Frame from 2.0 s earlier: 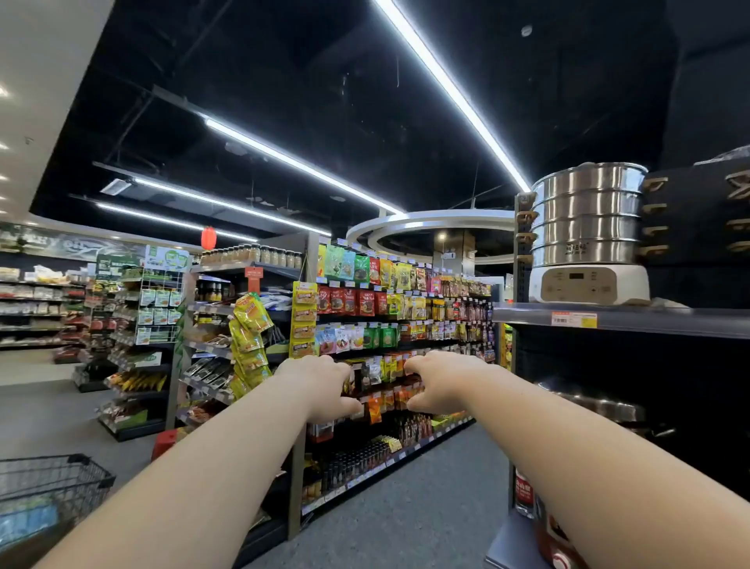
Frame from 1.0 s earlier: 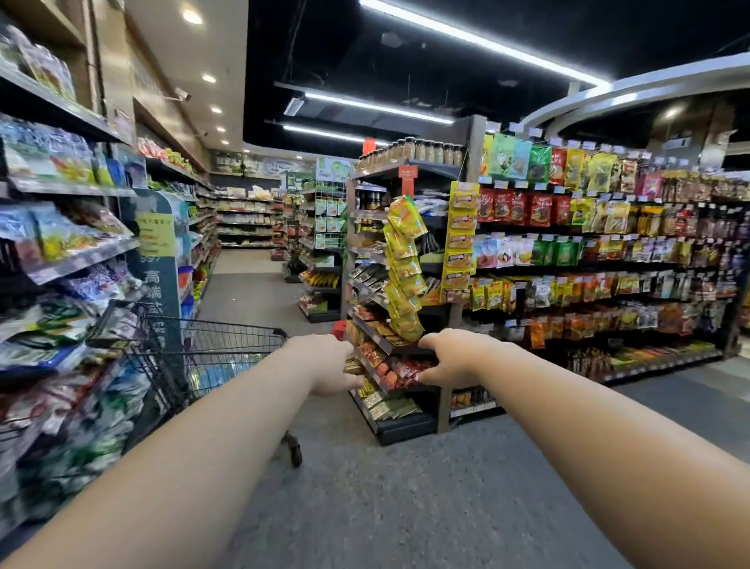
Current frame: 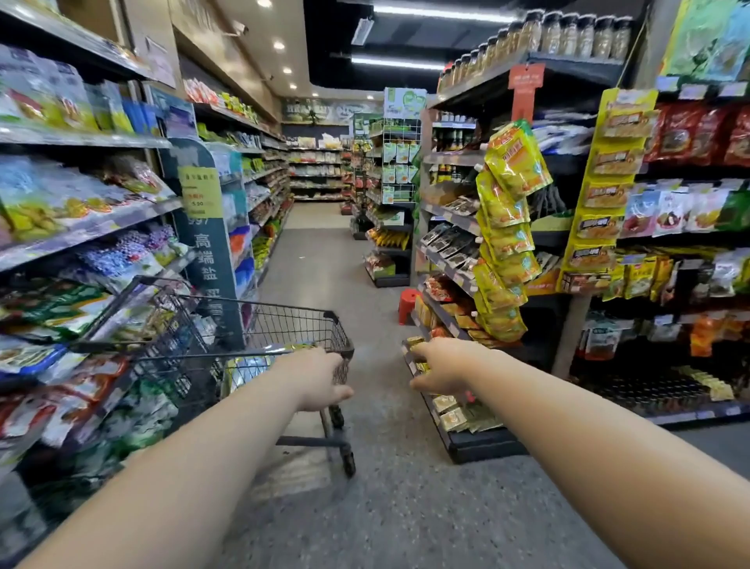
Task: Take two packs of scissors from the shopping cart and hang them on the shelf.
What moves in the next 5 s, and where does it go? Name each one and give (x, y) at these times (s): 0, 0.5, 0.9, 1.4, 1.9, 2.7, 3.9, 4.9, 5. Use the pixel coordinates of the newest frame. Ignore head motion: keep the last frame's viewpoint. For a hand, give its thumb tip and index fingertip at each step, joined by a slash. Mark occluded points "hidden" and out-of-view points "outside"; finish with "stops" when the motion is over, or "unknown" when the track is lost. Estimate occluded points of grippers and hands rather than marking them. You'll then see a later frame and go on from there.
blue pack of scissors: hidden hidden (287, 357) (287, 357) (287, 357) (282, 367) (274, 313) (201, 286) (183, 293)
blue pack of scissors: hidden hidden (263, 358) (263, 358) (263, 358) (256, 390) (245, 337) (165, 306) (147, 313)
left hand: (354, 389)/(340, 361) (307, 355)/(294, 340) (273, 324)/(268, 312) (258, 319)/(253, 313) (252, 332)/(242, 336) (253, 378)/(242, 382) (239, 331)/(243, 333) (152, 305)/(158, 309) (129, 314)/(139, 315)
right hand: (408, 380)/(409, 348) (357, 350)/(356, 330) (311, 322)/(313, 310) (292, 315)/(293, 307) (292, 324)/(292, 323) (284, 369)/(295, 367) (280, 318)/(281, 320) (203, 287)/(202, 292) (185, 293)/(183, 298)

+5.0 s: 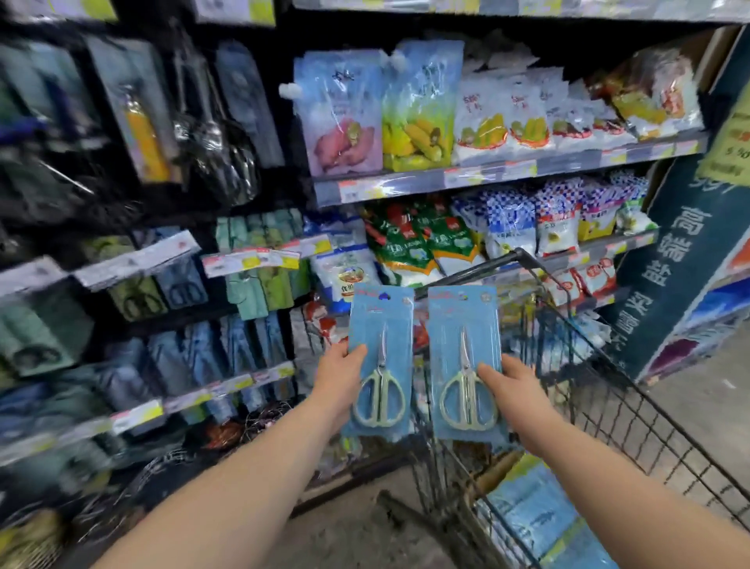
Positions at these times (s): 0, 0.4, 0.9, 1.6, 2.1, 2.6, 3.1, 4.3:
blue pack of scissors: (465, 363) (243, 390) (124, 395) (191, 328) (194, 320) (200, 313) (178, 279) hidden
blue pack of scissors: (381, 361) (115, 414) outside (108, 351) (114, 343) (121, 340) (155, 328) (183, 305)
left hand: (361, 345)/(370, 356) (115, 394)/(121, 407) outside (102, 355)/(111, 357) (110, 349)/(116, 349) (121, 349)/(130, 351) (157, 344)/(163, 344) (175, 306)/(178, 312)
right hand: (475, 363)/(472, 362) (254, 388)/(255, 386) (139, 389)/(153, 393) (203, 327)/(211, 334) (203, 320)/(215, 328) (207, 310)/(221, 313) (186, 331)/(185, 334) (206, 304)/(214, 306)

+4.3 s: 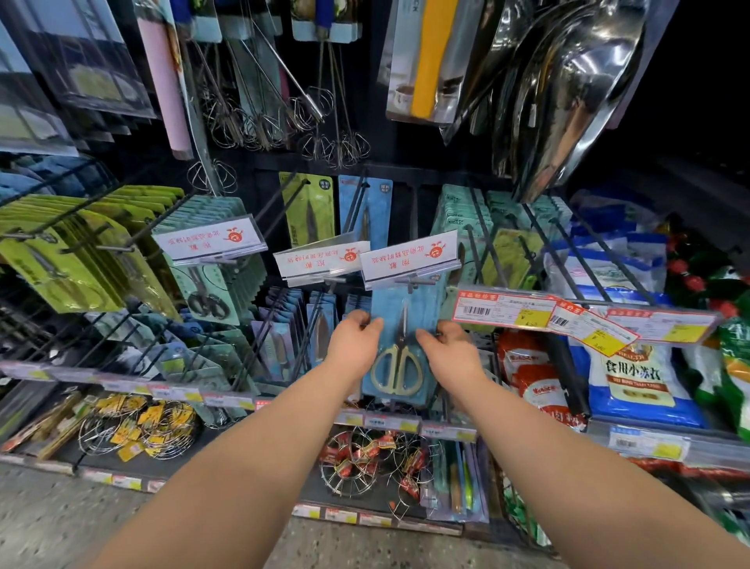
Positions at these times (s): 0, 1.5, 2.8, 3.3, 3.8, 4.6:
blue pack of scissors: (402, 340) (406, 300) stops
left hand: (378, 315)/(375, 318) outside unknown
right hand: (418, 327)/(422, 327) outside unknown

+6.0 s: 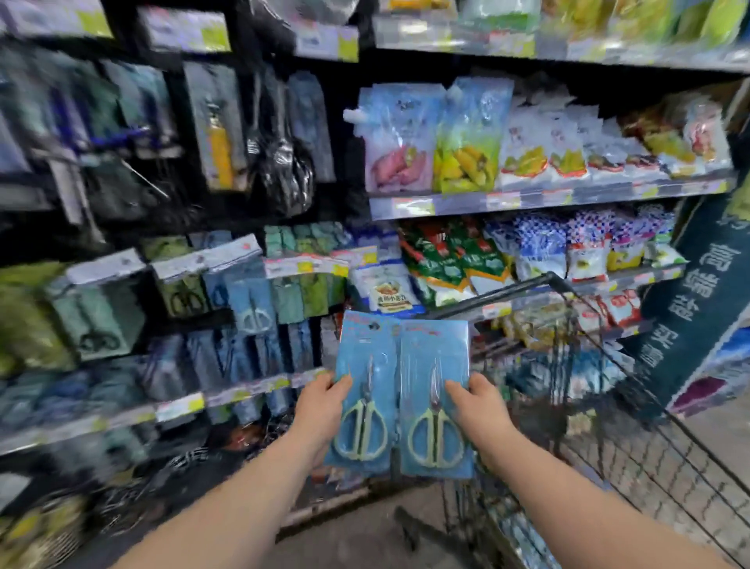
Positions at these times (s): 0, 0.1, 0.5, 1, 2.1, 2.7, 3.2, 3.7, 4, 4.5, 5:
blue pack of scissors: (435, 397) (369, 389) (262, 377) (244, 340) (254, 310) (239, 280) hidden hidden hidden hidden hidden
blue pack of scissors: (367, 391) (303, 386) (180, 386) (167, 359) (207, 334) (229, 326) (242, 312) (248, 302) (248, 298) (236, 292) (236, 292)
left hand: (349, 376)/(357, 388) (291, 373)/(294, 387) (167, 380)/(159, 389) (151, 358)/(155, 364) (193, 339)/(200, 341) (216, 334)/(222, 330) (228, 315)/(234, 315) (234, 306)/(230, 312) (235, 302)/(233, 305) (238, 334)/(223, 310) (308, 382)/(301, 347)
right hand: (447, 381)/(451, 393) (383, 371)/(383, 375) (275, 360)/(282, 369) (257, 326)/(258, 334) (257, 296)/(270, 296) (240, 323)/(238, 324) (251, 308)/(252, 308) (255, 297)/(271, 299) (255, 296)/(279, 297) (254, 329)/(266, 307) (325, 386)/(348, 357)

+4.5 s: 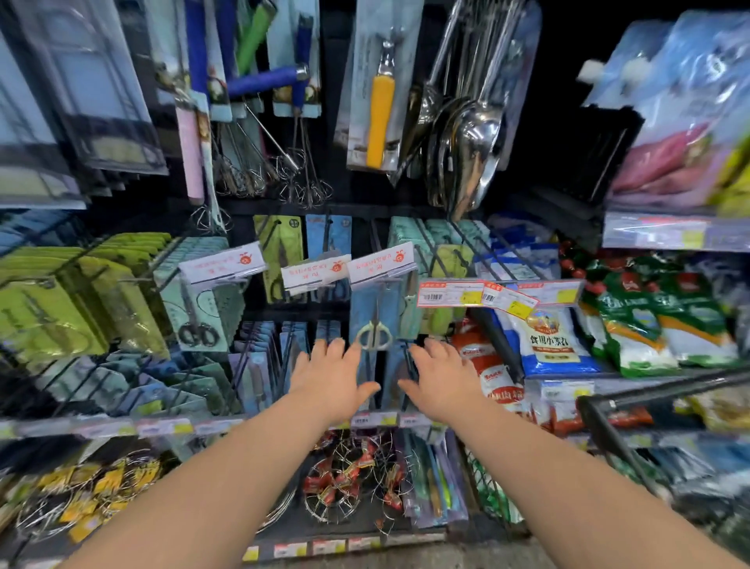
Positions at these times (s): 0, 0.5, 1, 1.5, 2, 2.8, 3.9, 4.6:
left hand: (376, 378)/(355, 334) (510, 525)/(485, 441) outside outside outside outside outside outside
right hand: (397, 375)/(411, 341) (537, 538)/(564, 481) outside unknown

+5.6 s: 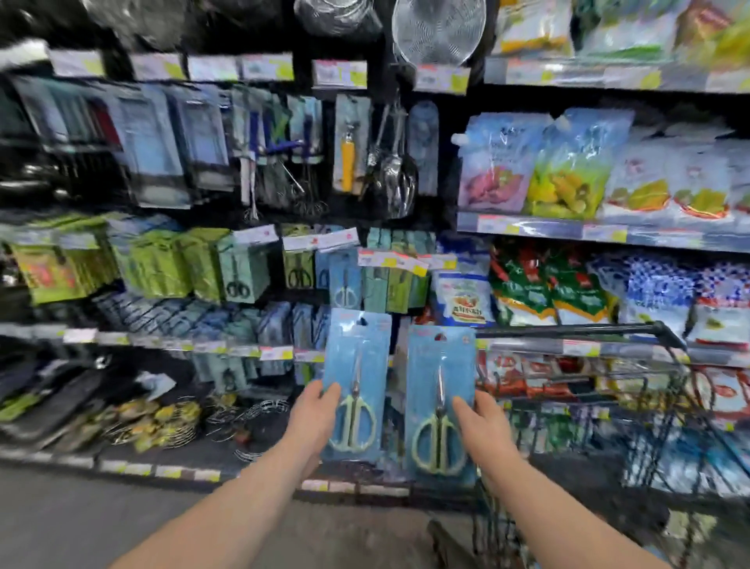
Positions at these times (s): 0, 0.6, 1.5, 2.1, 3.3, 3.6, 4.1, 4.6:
blue pack of scissors: (441, 402) (327, 335) (338, 293) (346, 293) hidden hidden hidden hidden
blue pack of scissors: (355, 384) (262, 322) (298, 296) (306, 295) (334, 286) (339, 286) (344, 282) (337, 274)
left hand: (335, 382)/(341, 388) (252, 324)/(260, 329) (286, 305)/(290, 307) (297, 304)/(301, 306) (323, 293)/(328, 293) (329, 288)/(332, 290) (331, 285)/(329, 287) (332, 301)/(334, 283)
right hand: (453, 397)/(451, 398) (334, 326)/(338, 330) (347, 291)/(349, 293) (352, 286)/(359, 289) (341, 294)/(344, 286) (347, 288)/(354, 286) (347, 286)/(358, 290) (346, 304)/(360, 290)

